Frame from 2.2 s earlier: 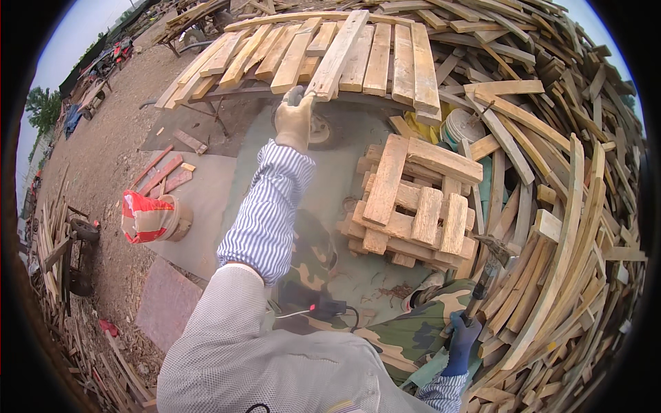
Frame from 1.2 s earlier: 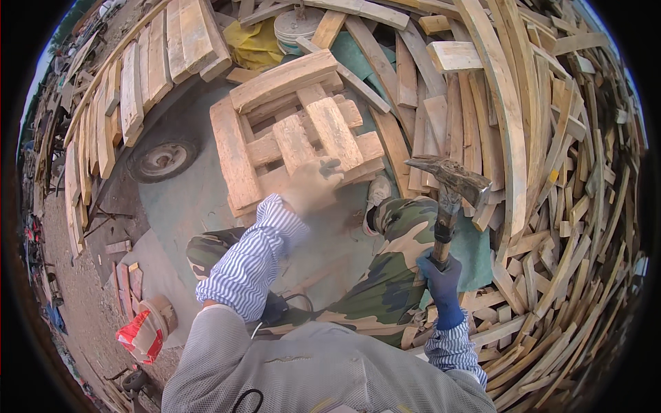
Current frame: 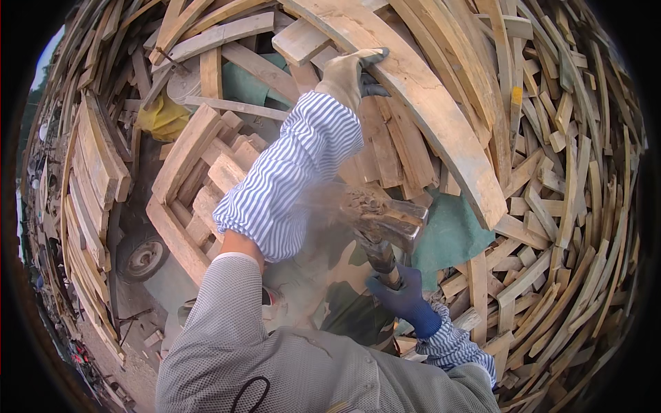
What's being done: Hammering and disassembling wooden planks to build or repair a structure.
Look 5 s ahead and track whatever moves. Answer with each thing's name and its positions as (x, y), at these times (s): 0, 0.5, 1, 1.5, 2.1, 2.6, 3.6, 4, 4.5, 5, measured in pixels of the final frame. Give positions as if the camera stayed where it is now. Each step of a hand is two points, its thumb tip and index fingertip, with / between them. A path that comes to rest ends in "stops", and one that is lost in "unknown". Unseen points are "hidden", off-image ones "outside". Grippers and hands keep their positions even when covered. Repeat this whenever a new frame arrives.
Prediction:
claw hammer: (378, 246) (392, 244) (367, 239) (378, 212) (381, 203) (379, 198) (291, 123) (290, 91) (282, 87) (311, 91)
long tan plank with a broken end: (413, 83) (102, 324) (183, 291) (172, 263) (189, 216) (186, 217) (172, 259) stops
left hand: (381, 49)/(381, 53) (254, 159)/(269, 133) (223, 225)/(223, 219) (251, 225)/(224, 202) (189, 231)/(187, 204) (204, 222)/(182, 200) (238, 231)/(213, 197) stops
right hand: (370, 281)/(372, 274) (385, 281)/(388, 278) (373, 280)/(376, 272) (378, 277)/(381, 269) (376, 273)/(378, 267) (376, 270)/(378, 263) (303, 176)/(307, 169) (285, 145)/(294, 144) (279, 140)/(288, 142) (302, 144)/(310, 144)

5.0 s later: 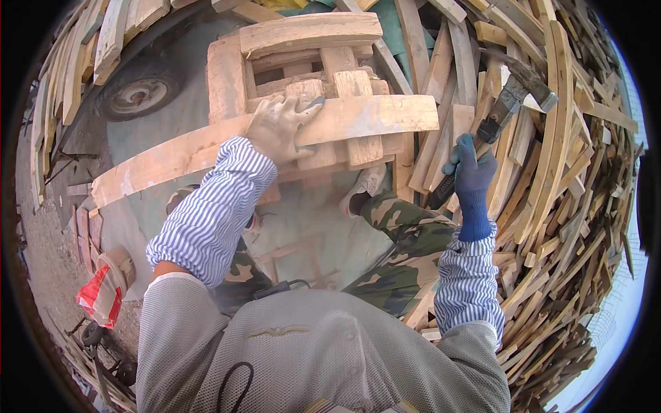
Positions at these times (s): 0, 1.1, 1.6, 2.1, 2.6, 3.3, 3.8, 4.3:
claw hammer: (493, 124) (464, 196) (515, 204) (520, 204) (449, 200) (441, 212) (431, 203) (473, 203)
long tan plank with a broken end: (263, 132) (272, 128) (279, 140) (282, 139) (279, 140) (268, 143) (274, 137) (280, 138)
left hand: (309, 150)/(318, 101) (274, 139)/(283, 111) (280, 150)/(294, 129) (282, 153)/(292, 134) (275, 156)/(292, 133) (270, 156)/(288, 134) (273, 152)/(288, 131) (281, 154)/(296, 132)
right hand: (452, 142)/(451, 145) (448, 210)/(437, 202) (495, 216)/(485, 204) (496, 214)/(486, 207) (440, 215)/(429, 218) (434, 241)/(424, 241) (422, 221)/(414, 225) (460, 225)/(456, 214)

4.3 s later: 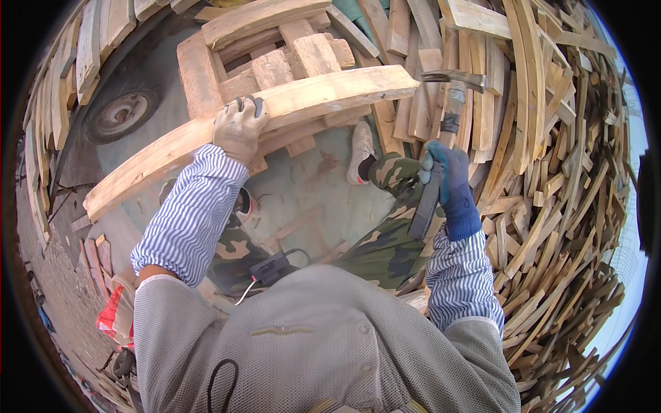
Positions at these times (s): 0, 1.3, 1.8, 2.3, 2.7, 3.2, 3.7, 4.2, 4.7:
claw hammer: (449, 126) (439, 127) (426, 134) (441, 117) (432, 104) (439, 103) (418, 83) (397, 79) (397, 84)
long tan plank with a broken end: (248, 114) (241, 115) (240, 112) (236, 107) (229, 109) (226, 110) (216, 118) (214, 112) (219, 114)
left hand: (253, 128)/(262, 104) (249, 125)/(256, 105) (248, 126)/(255, 105) (246, 111)/(257, 89) (244, 116)/(258, 94) (243, 109)/(261, 88) (204, 136)/(211, 104) (212, 131)/(209, 103) (211, 135)/(211, 106)
right hand: (442, 150)/(436, 143) (430, 150)/(419, 153) (414, 163)/(413, 172) (434, 143)/(437, 149) (439, 126)/(440, 133) (460, 131)/(469, 118) (474, 117)/(474, 103) (430, 105)/(431, 96) (430, 105)/(430, 98)

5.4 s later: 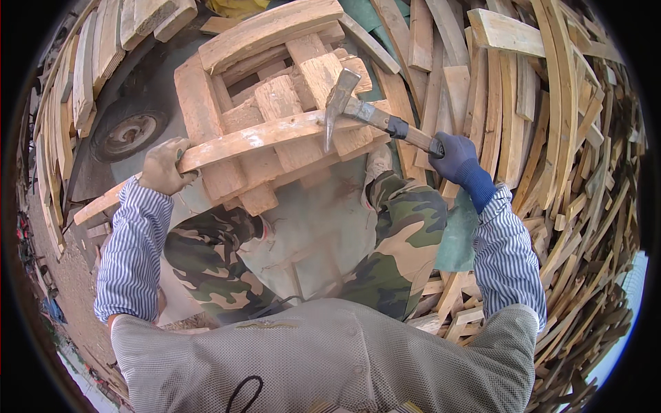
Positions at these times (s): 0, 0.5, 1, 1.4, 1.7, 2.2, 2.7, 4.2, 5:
claw hammer: (396, 126) (398, 112) (407, 110) (392, 103) (394, 112) (402, 121) (399, 102) (421, 146) (412, 82)
long tan plank with a broken end: (212, 152) (193, 151) (195, 160) (193, 159) (184, 169) (180, 175) (176, 167) (200, 175) (201, 151)
left hand: (191, 178)/(193, 148) (201, 170)/(198, 129) (245, 161)/(234, 128) (241, 160)/(229, 129) (244, 163)/(232, 135) (252, 169)/(245, 137) (250, 157)/(243, 127) (192, 189)/(184, 171) (190, 192)/(182, 170)
right hand: (433, 154)/(437, 146) (433, 141)/(436, 136) (438, 133)/(440, 124) (442, 139)/(442, 128) (422, 134)/(429, 129) (426, 138)/(433, 134) (441, 132)/(453, 128) (506, 172)/(517, 159) (422, 146)/(428, 137)

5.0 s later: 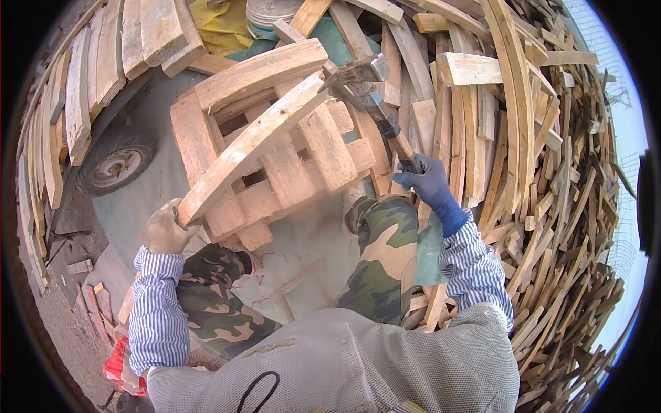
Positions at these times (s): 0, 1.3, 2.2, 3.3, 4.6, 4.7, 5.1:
long tan plank with a broken end: (207, 186) hidden (150, 328) (209, 93) (150, 125) (136, 136) (141, 133)
right hand: (397, 176)/(400, 168) (309, 201)/(283, 173) (397, 196)/(369, 187) (415, 228)/(421, 204) (273, 203)/(269, 204) (265, 205)/(263, 208) (259, 205)/(253, 208)

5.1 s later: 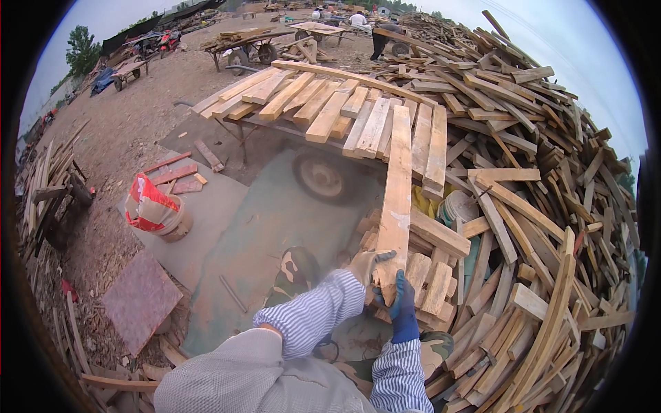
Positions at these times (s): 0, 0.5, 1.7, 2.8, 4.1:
long tan plank with a broken end: (398, 191) (398, 192) (397, 185) (299, 174) (361, 189)
left hand: (390, 254)/(394, 252) (390, 248)/(395, 254) (394, 286)/(396, 258) (319, 252)/(316, 232) (358, 284)/(361, 264)
right hand: (400, 271)/(386, 273) (399, 271)/(387, 271) (402, 276)/(397, 273) (322, 244)/(323, 244) (366, 289)/(367, 286)

